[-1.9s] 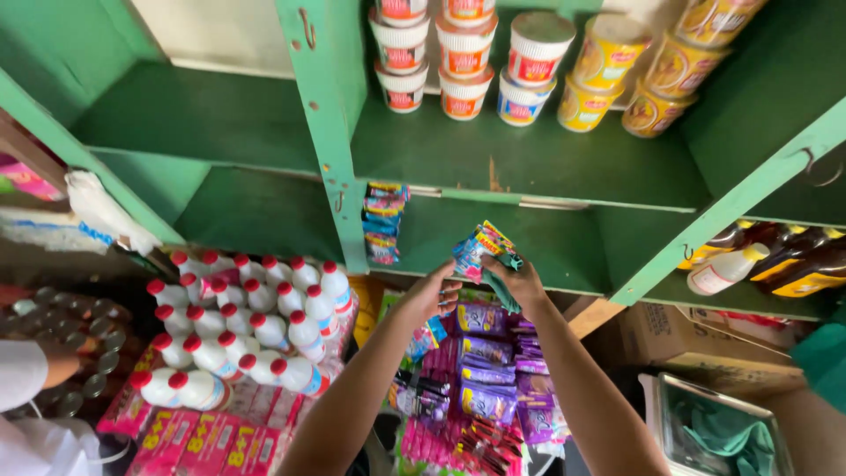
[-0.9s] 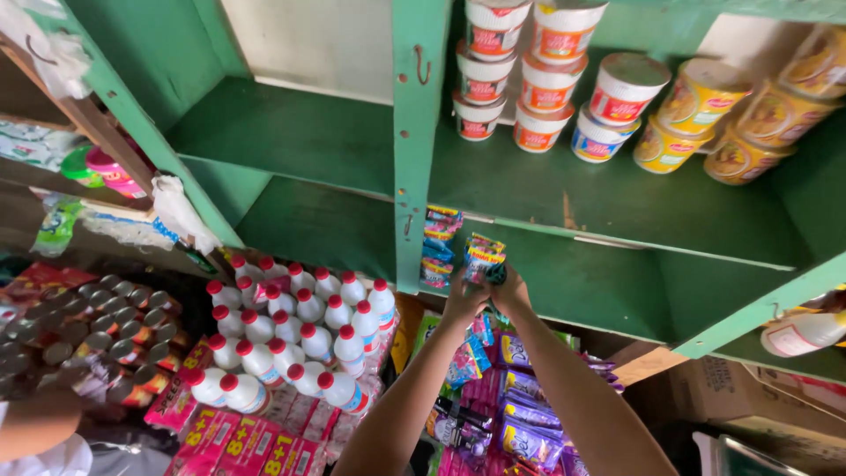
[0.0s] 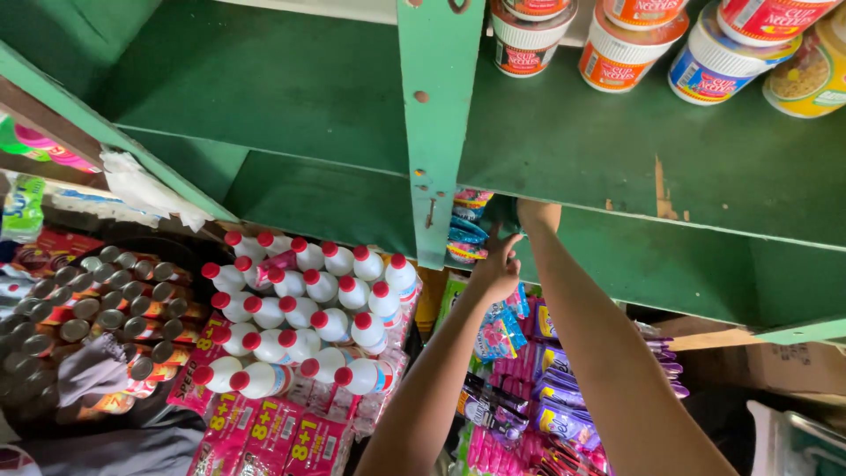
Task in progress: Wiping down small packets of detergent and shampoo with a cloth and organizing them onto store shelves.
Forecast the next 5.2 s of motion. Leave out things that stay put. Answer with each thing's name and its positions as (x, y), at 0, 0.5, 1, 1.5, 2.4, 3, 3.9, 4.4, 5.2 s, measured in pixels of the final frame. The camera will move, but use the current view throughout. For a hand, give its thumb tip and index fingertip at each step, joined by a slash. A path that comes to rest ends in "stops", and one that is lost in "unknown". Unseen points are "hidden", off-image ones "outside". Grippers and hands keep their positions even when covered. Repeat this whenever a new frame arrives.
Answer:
green wiping cloth: (504, 214) (502, 214) (508, 216) (503, 221) (615, 415) (580, 428) (588, 379) (592, 368) (555, 407)
bundle of blue Downy sachets: (498, 336) (498, 336) (498, 336) (498, 336) (500, 341) (496, 370) (541, 396) (547, 376) (540, 347)
left hand: (513, 260)/(518, 233) (513, 261)/(522, 236) (509, 259)/(520, 239) (510, 261)/(520, 240) (492, 350)/(500, 319) (504, 367)/(493, 346) (536, 366)/(536, 367) (536, 340)/(549, 345) (518, 341)/(541, 349)
right hand: (523, 180)/(531, 172) (519, 193)/(526, 183) (524, 193)/(532, 182) (513, 187)/(519, 173) (631, 395)/(608, 384) (602, 412)/(581, 405) (583, 399)/(587, 377) (583, 393)/(588, 375) (561, 432)/(565, 407)

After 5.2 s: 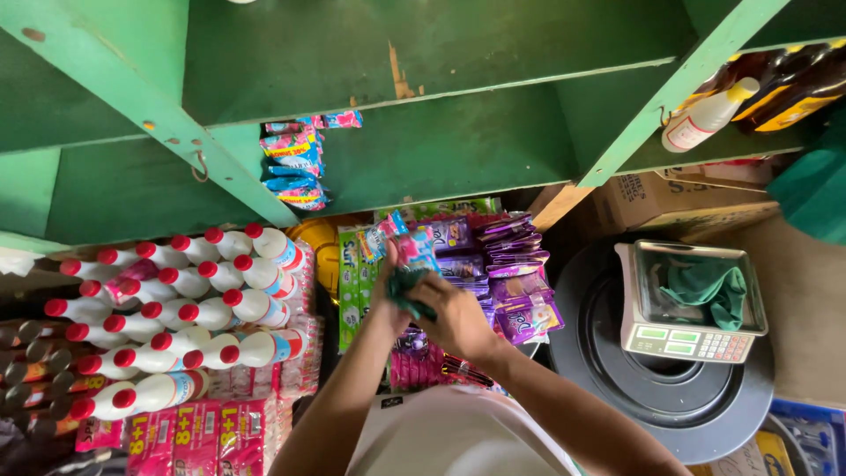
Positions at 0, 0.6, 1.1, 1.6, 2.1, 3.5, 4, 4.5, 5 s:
green wiping cloth: (410, 291) (419, 287) (430, 276) (413, 287) (416, 272) (451, 242) (448, 254) (439, 261) (438, 264)
bundle of blue Downy sachets: (418, 254) (419, 255) (423, 259) (417, 254) (422, 255) (422, 278) (416, 263) (405, 264) (409, 266)
left hand: (388, 254)/(414, 254) (393, 243)/(424, 249) (397, 249)/(431, 255) (400, 262)/(428, 263) (404, 260)/(426, 267) (403, 254)/(434, 256) (396, 245)/(421, 250) (406, 247)/(427, 256) (401, 251)/(426, 253)
right hand: (421, 309)/(416, 287) (425, 300)/(430, 284) (437, 289)/(445, 279) (419, 300)/(421, 285) (430, 283)/(435, 274) (440, 248)/(454, 248) (447, 256)/(458, 242) (449, 272)/(443, 257) (455, 274)/(450, 259)

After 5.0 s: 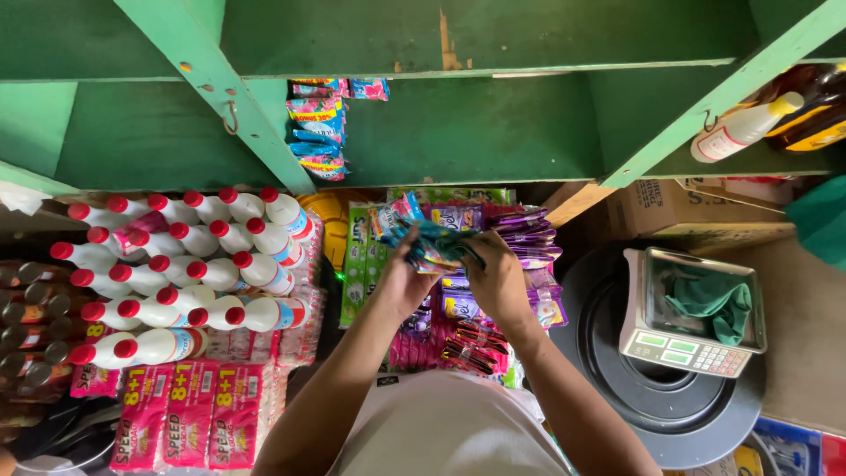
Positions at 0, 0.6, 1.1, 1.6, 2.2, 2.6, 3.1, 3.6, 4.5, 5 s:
green wiping cloth: (451, 246) (444, 258) (454, 266) (492, 263) (466, 231) (469, 255) (465, 251) (460, 269) (452, 273) (483, 279)
bundle of blue Downy sachets: (420, 246) (417, 246) (428, 244) (429, 245) (442, 261) (436, 262) (438, 262) (425, 257) (426, 254) (415, 248)
left hand: (414, 229)/(438, 234) (403, 225)/(438, 236) (409, 224)/(443, 236) (419, 234)/(440, 231) (458, 274)/(441, 231) (451, 274)/(435, 235) (456, 275)/(436, 234) (445, 271)/(416, 230) (433, 260)/(414, 228) (412, 233)/(427, 232)
right hand: (467, 258)/(464, 242) (454, 275)/(446, 255) (456, 275)/(451, 256) (488, 263)/(490, 259) (473, 228)/(475, 221) (476, 246)/(483, 246) (468, 250)/(476, 247) (465, 265)/(475, 271) (454, 267)/(463, 266) (489, 271)/(489, 260)

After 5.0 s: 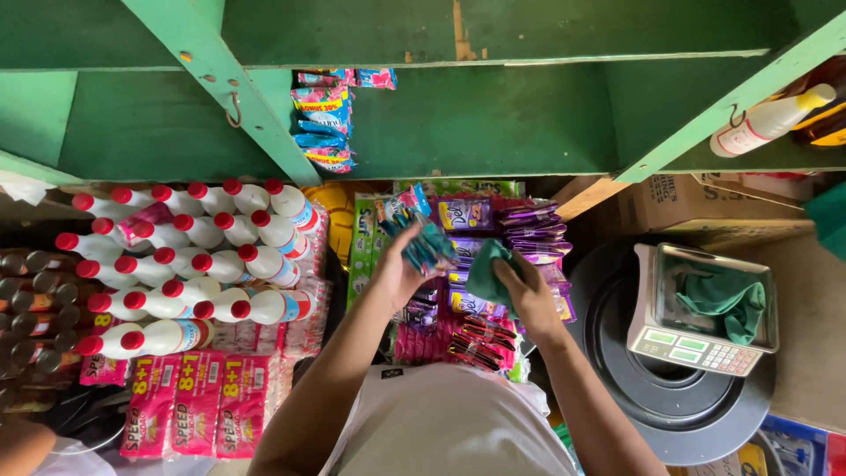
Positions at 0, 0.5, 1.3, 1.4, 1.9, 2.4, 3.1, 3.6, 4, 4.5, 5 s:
green wiping cloth: (490, 272) (490, 266) (443, 199) (438, 162) (398, 96) (437, 129) (505, 312) (491, 231) (428, 277) (436, 278) (434, 282)
bundle of blue Downy sachets: (422, 242) (454, 244) (418, 170) (408, 140) (366, 95) stops
bundle of blue Downy sachets: (402, 204) (402, 204) (402, 204) (402, 204) (402, 204) (402, 204) (410, 218) (436, 257) (444, 243) (453, 250) (445, 247)
left hand: (418, 226)/(433, 225) (417, 231)/(439, 239) (395, 197)/(406, 195) (384, 176)/(396, 170) (414, 135)/(384, 120) (394, 179)/(397, 166) (419, 234)/(403, 208) (405, 231)/(443, 240) (410, 232)/(435, 249) (424, 235)/(454, 248) (418, 234)/(450, 253)
right hand: (496, 265)/(496, 253) (472, 263)/(472, 256) (419, 202)/(422, 194) (410, 169)/(414, 161) (377, 100)/(395, 95) (418, 114)/(425, 124) (506, 308)/(498, 306) (480, 242)/(489, 226) (450, 290)/(427, 268) (460, 292)/(442, 265) (463, 293)/(447, 267)

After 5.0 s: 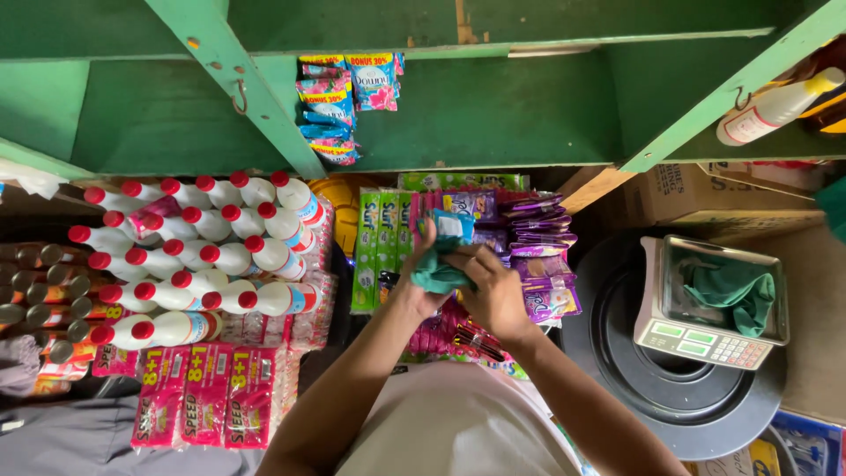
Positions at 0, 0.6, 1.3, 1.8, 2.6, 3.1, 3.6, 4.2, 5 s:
green wiping cloth: (438, 268) (458, 245) (467, 225) (450, 232) (441, 285) (431, 288) (438, 248) (437, 262) (483, 242)
bundle of blue Downy sachets: (449, 234) (453, 250) (460, 266) (453, 267) (443, 239) (450, 237) (448, 219) (432, 231) (443, 216)
left hand: (423, 221)/(454, 241) (436, 224)/(467, 231) (445, 242)/(463, 244) (441, 230)/(460, 234) (415, 206)/(455, 241) (419, 201)/(462, 223) (432, 212)/(453, 228) (411, 211)/(442, 220) (431, 233)/(428, 218)
right hand: (467, 279)/(451, 253) (478, 270)/(466, 245) (490, 250)/(473, 217) (472, 254)/(454, 225) (460, 296)/(446, 266) (455, 307)/(434, 279) (465, 267)/(456, 239) (461, 279)/(450, 255) (457, 239)/(460, 237)

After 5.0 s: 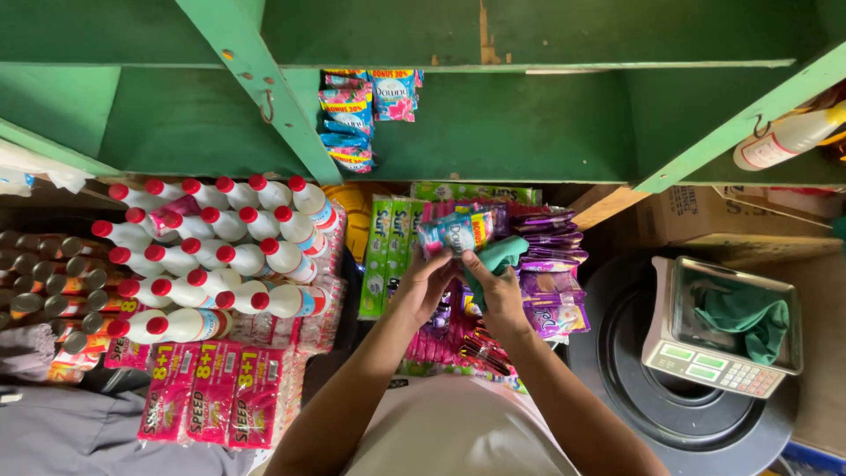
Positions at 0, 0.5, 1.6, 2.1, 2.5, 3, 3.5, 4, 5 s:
green wiping cloth: (496, 260) (460, 126) (519, 233) (531, 277) (515, 278) (515, 280) (521, 285) (518, 283) (448, 262)
bundle of blue Downy sachets: (457, 233) (415, 120) (394, 115) (394, 115) (394, 115) (397, 107) (402, 122) stops
bundle of black sachets: (430, 309) (430, 309) (430, 309) (430, 309) (430, 309) (430, 309) (430, 309) (433, 299) (455, 280)
left hand: (445, 250)/(441, 235) (417, 164)/(416, 158) (374, 143)/(382, 133) (371, 157)/(373, 119) (373, 163)/(388, 122) (411, 139)/(426, 117) (418, 153)/(436, 132) (423, 322)/(437, 280) (436, 237)/(468, 258)
right hand: (469, 256)/(473, 254) (426, 133)/(434, 131) (512, 228)/(515, 221) (524, 277)/(526, 279) (509, 279)/(507, 272) (507, 281)/(506, 280) (521, 285)/(518, 280) (524, 276)/(516, 270) (469, 286)/(456, 260)

